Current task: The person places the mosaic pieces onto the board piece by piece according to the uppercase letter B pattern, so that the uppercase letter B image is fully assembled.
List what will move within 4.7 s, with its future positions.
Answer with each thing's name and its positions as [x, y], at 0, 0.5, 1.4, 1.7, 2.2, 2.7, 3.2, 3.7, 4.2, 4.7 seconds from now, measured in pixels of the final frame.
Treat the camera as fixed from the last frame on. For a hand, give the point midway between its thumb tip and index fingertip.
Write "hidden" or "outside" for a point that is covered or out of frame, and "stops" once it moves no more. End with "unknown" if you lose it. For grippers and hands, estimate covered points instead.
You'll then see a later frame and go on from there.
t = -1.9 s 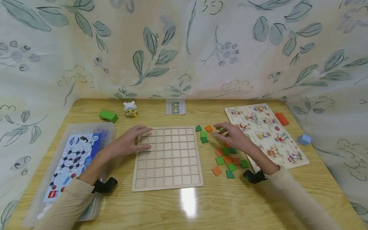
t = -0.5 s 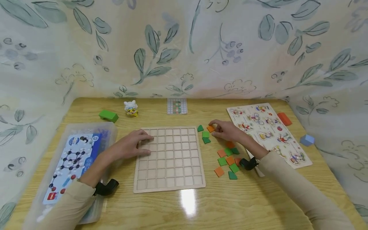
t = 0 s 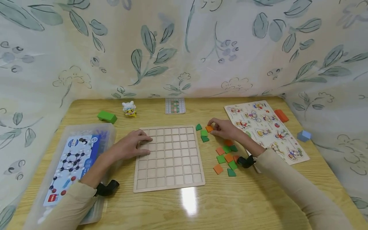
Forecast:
orange square tile: [209, 128] [209, 127] [162, 137] [160, 137] stops
right hand: [211, 130] [211, 128] [163, 138] [160, 139] [160, 140] [160, 138] [188, 128] [213, 127] [219, 124] [223, 126]

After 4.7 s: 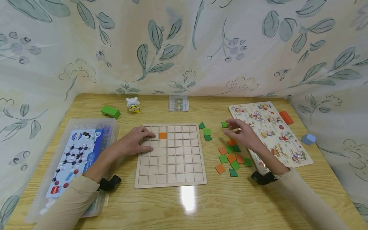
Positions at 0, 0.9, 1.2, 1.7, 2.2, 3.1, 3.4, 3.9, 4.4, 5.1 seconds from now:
light green square tile: [207, 132] [207, 132] [207, 132] [207, 132] [207, 132] [208, 131] [199, 127] [177, 136] [171, 135] [171, 135]
right hand: [227, 126] [219, 131] [220, 131] [231, 139] [222, 136] [211, 132] [202, 129] [181, 138] [174, 136] [173, 137]

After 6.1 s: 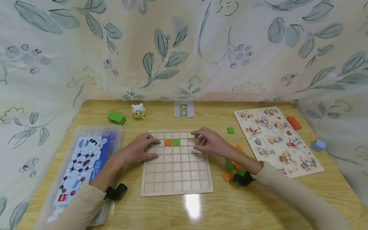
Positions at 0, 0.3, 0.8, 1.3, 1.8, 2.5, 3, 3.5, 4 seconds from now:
dark green quarter-circle tile: [213, 144] [213, 144] [213, 144] [213, 144] [213, 144] [213, 145] [213, 144] [204, 141] [186, 142]
right hand: [194, 141] [218, 133] [216, 142] [212, 146] [212, 146] [212, 146] [212, 147] [204, 142] [185, 144]

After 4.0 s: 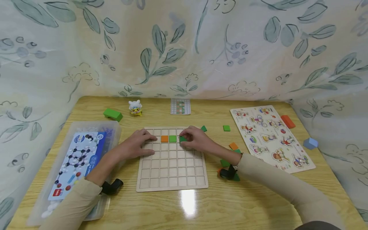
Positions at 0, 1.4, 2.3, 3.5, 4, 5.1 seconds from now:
right hand: [182, 141] [179, 140] [201, 136] [229, 127] stops

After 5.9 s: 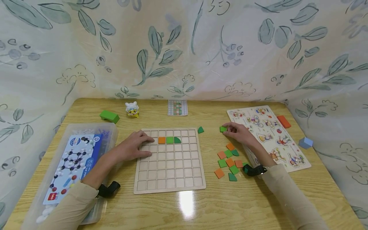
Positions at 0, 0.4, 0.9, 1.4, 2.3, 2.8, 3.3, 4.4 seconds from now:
light green square tile: [223, 129] [223, 129] [193, 140] [165, 149] [161, 147] stops
right hand: [225, 130] [225, 130] [195, 143] [166, 151] [162, 150] [170, 150] [230, 145] [232, 146]

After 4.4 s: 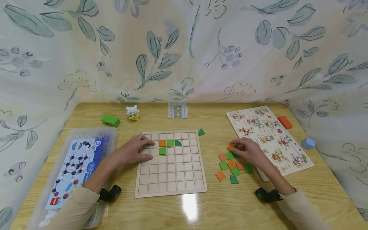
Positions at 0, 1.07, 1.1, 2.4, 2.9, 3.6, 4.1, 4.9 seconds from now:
orange square tile: [231, 148] [231, 145] [231, 145] [232, 144] [232, 144] [195, 149] [179, 150] [178, 150]
right hand: [233, 148] [232, 146] [232, 146] [232, 145] [232, 145] [195, 152] [179, 152] [179, 153]

